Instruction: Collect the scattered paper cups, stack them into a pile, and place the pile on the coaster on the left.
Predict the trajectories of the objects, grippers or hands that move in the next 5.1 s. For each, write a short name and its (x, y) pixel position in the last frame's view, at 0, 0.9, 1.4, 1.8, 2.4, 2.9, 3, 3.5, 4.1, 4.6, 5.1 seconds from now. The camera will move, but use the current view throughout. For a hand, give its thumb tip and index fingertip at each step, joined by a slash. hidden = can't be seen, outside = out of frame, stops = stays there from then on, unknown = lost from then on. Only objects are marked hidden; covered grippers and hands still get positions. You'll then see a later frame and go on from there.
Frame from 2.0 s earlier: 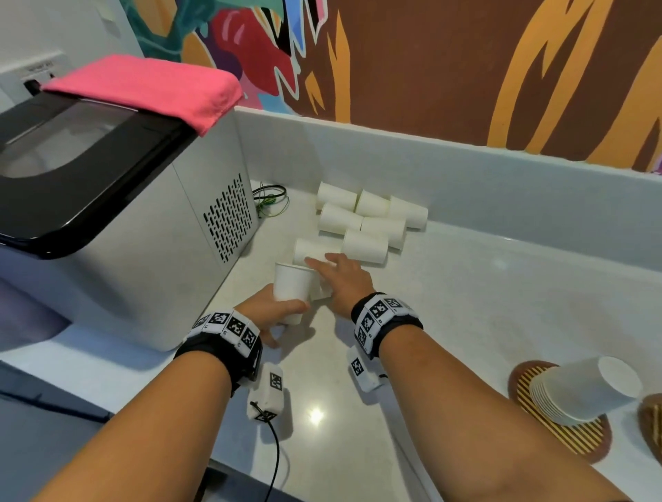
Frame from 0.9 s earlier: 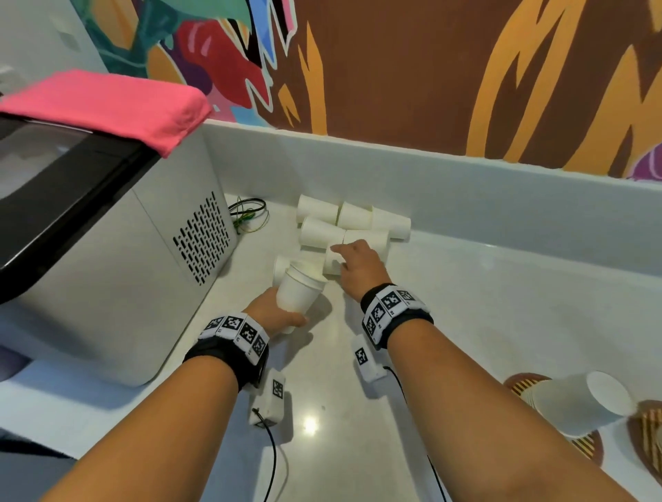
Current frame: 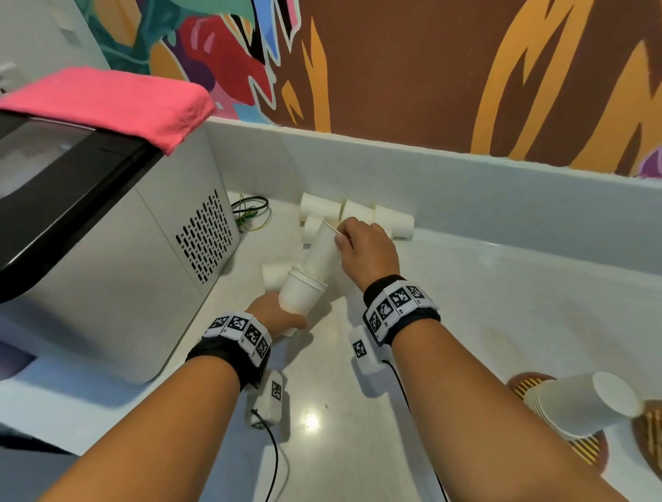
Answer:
stack of white paper cups: (301, 293) (250, 299) (256, 290) (266, 287) (328, 268) (333, 261) (329, 259) (344, 255) (321, 244) (327, 248) (326, 249)
white paper cup: (277, 276) (276, 287) (286, 295) (286, 310) (341, 246) hidden hidden hidden hidden hidden hidden
white paper cup: (394, 221) (394, 221) (394, 221) (394, 221) (394, 221) (394, 221) (394, 221) (398, 221) (403, 219) (383, 237) (371, 228)
left hand: (308, 324)/(295, 308) (264, 331)/(254, 314) (265, 322)/(259, 303) (273, 320)/(270, 298) (333, 297)/(320, 283) (335, 290)/(314, 271) (328, 288)/(307, 269) (345, 280)/(325, 261) (324, 272)/(301, 255) (326, 273)/(308, 253) (325, 276)/(309, 256)
right hand: (341, 231)/(342, 237) (294, 301)/(287, 262) (307, 302)/(301, 262) (291, 287)/(294, 264) (348, 241)/(340, 240) (379, 258)/(376, 247) (383, 251)/(378, 239) (390, 223)/(379, 220) (375, 236)/(373, 206) (374, 248)/(382, 219) (360, 238)/(377, 216)

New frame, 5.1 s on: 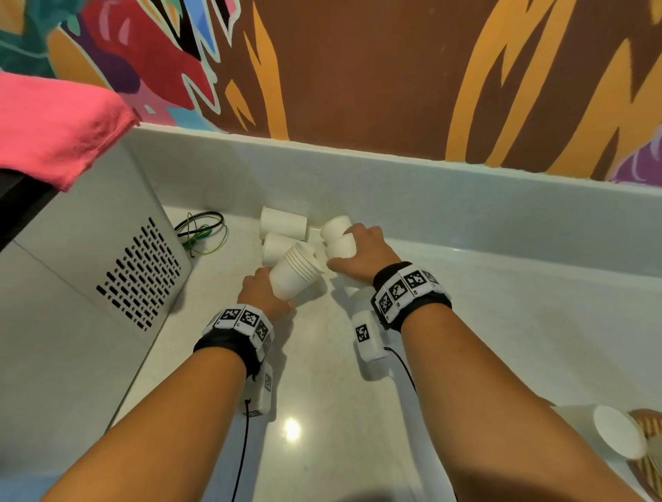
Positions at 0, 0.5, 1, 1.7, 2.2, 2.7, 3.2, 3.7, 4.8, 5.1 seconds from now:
stack of white paper cups: (294, 272) (279, 264) (236, 270) (272, 260) (271, 261) (259, 253) (243, 252) (246, 252) (251, 265) (268, 280)
white paper cup: (342, 246) (289, 239) hidden hidden hidden hidden hidden hidden hidden hidden
white paper cup: (336, 228) (343, 239) (343, 239) (327, 241) (317, 242) (267, 220) hidden hidden hidden hidden
white paper cup: (283, 224) (283, 224) (283, 224) (283, 224) (283, 224) (280, 225) (276, 227) (266, 224) (292, 269) (311, 244)
left hand: (294, 305)/(274, 281) (292, 297)/(267, 281) (243, 299)/(214, 284) (275, 290)/(248, 275) (274, 292)/(244, 277) (267, 285)/(236, 272) (251, 280)/(219, 273) (253, 280)/(221, 271) (255, 297)/(226, 282) (268, 316)/(239, 295)
right hand: (331, 263)/(348, 234) (306, 225)/(303, 235) (288, 281)/(261, 244) (312, 234)/(301, 228) (312, 247)/(321, 232) (283, 220)/(279, 225) (288, 250)/(286, 214) (272, 248)/(284, 234) (289, 280)/(291, 248) (320, 234)/(322, 233)

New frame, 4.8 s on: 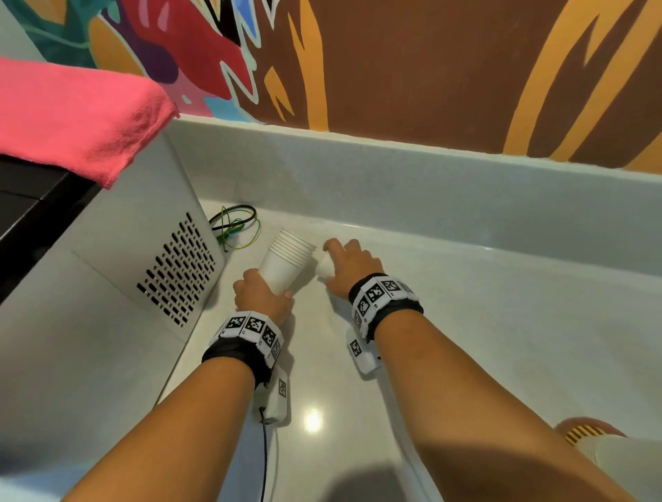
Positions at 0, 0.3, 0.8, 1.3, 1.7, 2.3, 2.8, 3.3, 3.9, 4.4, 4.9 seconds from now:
stack of white paper cups: (284, 262) (302, 278) (361, 295) (386, 345) (400, 405) (521, 463) outside outside outside outside outside
white paper cup: (327, 267) (350, 243) (383, 268) hidden hidden hidden hidden hidden hidden hidden hidden
left hand: (288, 295)/(259, 278) (302, 315)/(272, 292) (357, 331)/(330, 301) (379, 380)/(350, 332) (394, 432)/(358, 372) (493, 460)/(440, 396) outside outside outside outside outside/(654, 446)
right hand: (324, 279)/(327, 246) (360, 232)/(361, 231) (387, 265)/(381, 260) (404, 349)/(406, 292) (433, 407)/(446, 357) outside/(613, 427) outside outside outside outside outside

